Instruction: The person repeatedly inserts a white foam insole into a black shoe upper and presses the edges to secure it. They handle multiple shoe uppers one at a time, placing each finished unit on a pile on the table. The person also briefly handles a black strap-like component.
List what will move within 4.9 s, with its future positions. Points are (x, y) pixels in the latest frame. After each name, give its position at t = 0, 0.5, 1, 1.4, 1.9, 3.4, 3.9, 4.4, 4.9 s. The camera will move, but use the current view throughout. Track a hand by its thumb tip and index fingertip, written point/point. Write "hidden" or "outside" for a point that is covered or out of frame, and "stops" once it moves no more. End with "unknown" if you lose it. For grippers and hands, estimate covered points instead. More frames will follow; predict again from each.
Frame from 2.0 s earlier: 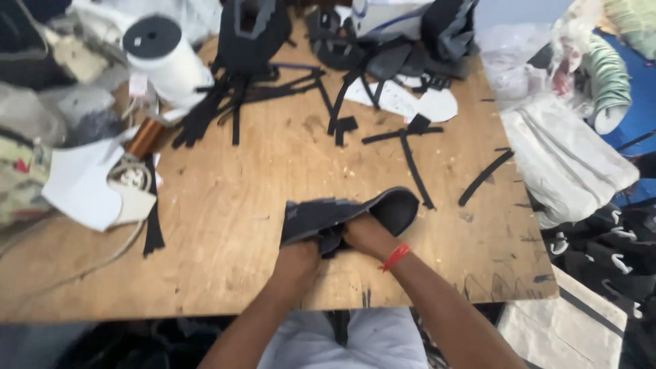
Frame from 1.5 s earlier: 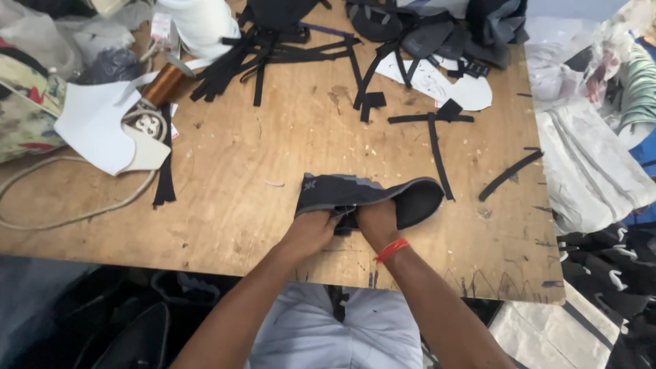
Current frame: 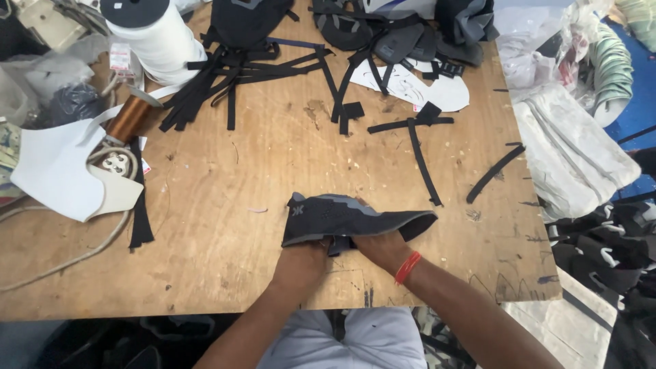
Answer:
black and grey shoe upper: (351, 217) (353, 217) (354, 226) (363, 224) (355, 238) hidden hidden hidden hidden
black and grey shoe upper: (249, 21) (249, 21) (249, 21) (249, 21) (249, 21) hidden hidden hidden (375, 326)
left hand: (323, 249)/(325, 229) (339, 263)/(329, 234) (357, 275)/(343, 233) (354, 315)/(353, 264) (357, 303)/(391, 274) unknown
right hand: (357, 226)/(347, 208) (359, 233)/(345, 208) (365, 270)/(345, 259) (358, 239)/(352, 221) (327, 276)/(328, 242) unknown

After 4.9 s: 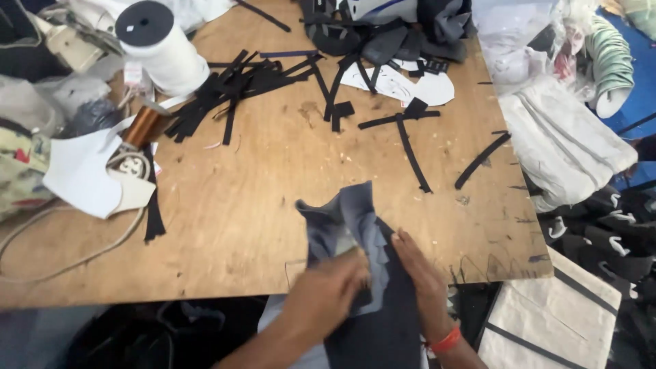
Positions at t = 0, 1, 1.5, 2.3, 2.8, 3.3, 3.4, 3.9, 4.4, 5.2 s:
black and grey shoe upper: (364, 277) (351, 274) (351, 281) (327, 220) (297, 198) (326, 176) (328, 171) (330, 193) (329, 186) (340, 167)
left hand: (359, 278)/(352, 262) (329, 226)/(280, 172) (332, 235)/(286, 179) (281, 186)/(279, 176) (323, 210)/(328, 184) (309, 208)/(312, 191) (312, 204)/(317, 184) (317, 229)/(320, 211) (351, 230)/(341, 204) (339, 219)/(333, 198)
right hand: (402, 263)/(394, 235) (397, 256)/(395, 228) (405, 268)/(395, 242) (374, 216)/(357, 181) (343, 257)/(326, 240) (349, 198)/(337, 186) (343, 200)/(333, 182) (343, 211)/(344, 203) (313, 212)/(331, 212) (339, 188)/(350, 183)

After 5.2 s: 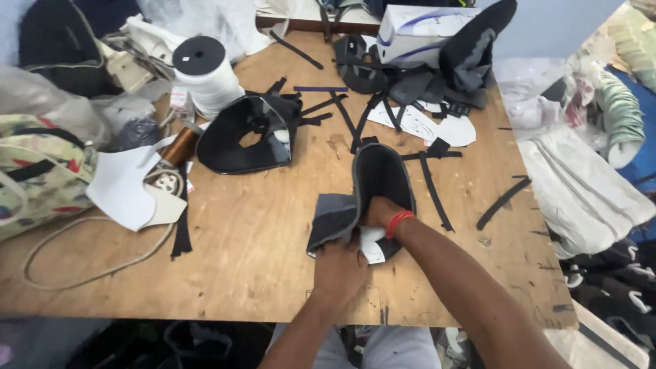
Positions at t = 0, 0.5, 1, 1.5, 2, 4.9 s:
black and grey shoe upper: (364, 200) (346, 228) (355, 242) (364, 239) (343, 217) (374, 237)
left hand: (360, 252)/(355, 231) (355, 256)/(352, 233) (364, 251)/(367, 236) (368, 276)/(360, 260) (327, 245)/(331, 224) (522, 209)/(584, 111)
right hand: (357, 220)/(368, 216) (351, 241)/(349, 242) (362, 247)/(357, 231) (364, 261)/(361, 257) (373, 262)/(360, 243) (346, 249)/(345, 239)

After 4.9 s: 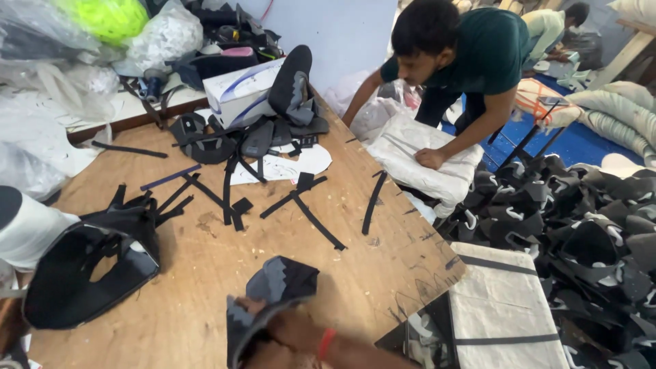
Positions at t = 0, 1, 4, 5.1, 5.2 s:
black and grey shoe upper: (266, 299) (225, 344) (213, 343) (264, 282) (265, 291)
left hand: (347, 226)/(352, 126) (239, 347)/(236, 311) (282, 359)/(280, 338) (237, 314)/(237, 318) (236, 317)/(236, 312)
right hand: (262, 314)/(260, 303) (270, 320)/(260, 303) (226, 324)/(212, 315) (263, 300)/(246, 287) (259, 308)/(242, 293)

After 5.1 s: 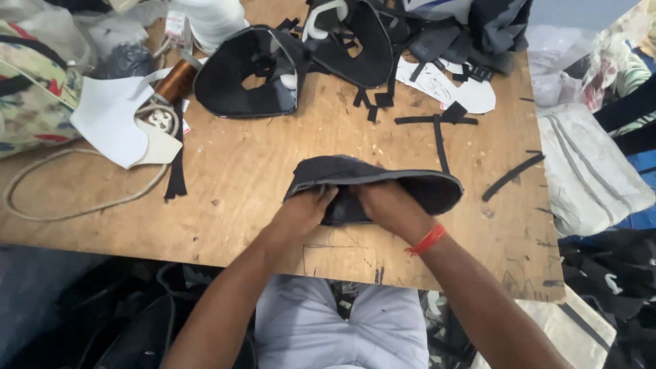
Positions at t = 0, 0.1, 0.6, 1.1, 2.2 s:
black and grey shoe upper: (367, 182) (364, 190) (371, 192) stops
left hand: (334, 192)/(326, 195) (335, 193)/(330, 190) (331, 197)/(327, 198) (330, 206)/(331, 192) (331, 231)/(338, 205)
right hand: (359, 195)/(350, 177) (352, 199)/(345, 178) (332, 208)/(335, 177) (345, 194)/(349, 178) (368, 211)/(357, 192)

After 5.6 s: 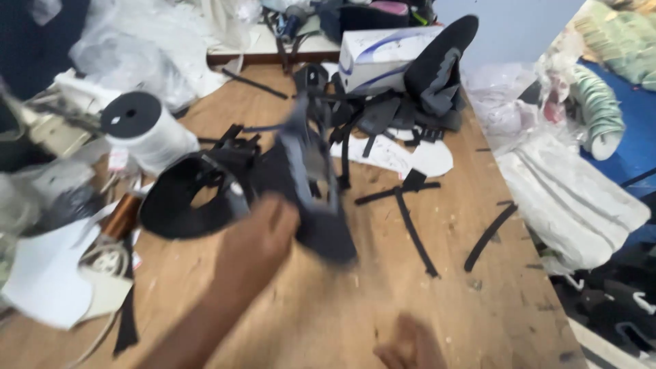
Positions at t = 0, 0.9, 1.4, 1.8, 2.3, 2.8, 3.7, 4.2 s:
black and grey shoe upper: (308, 184) outside (312, 300) (302, 297) (332, 275) (333, 277) (334, 248) (335, 258)
left hand: (284, 225)/(288, 220) (271, 355)/(287, 295) outside (325, 317)/(319, 292) (316, 311)/(318, 298) (312, 324)/(313, 306) (331, 320)/(319, 294) (333, 323)/(321, 294)
right hand: outside/(403, 340) outside (361, 313)/(360, 311) outside (340, 309)/(333, 279) (335, 303)/(335, 292) (329, 260)/(334, 253) (334, 266)/(335, 267)

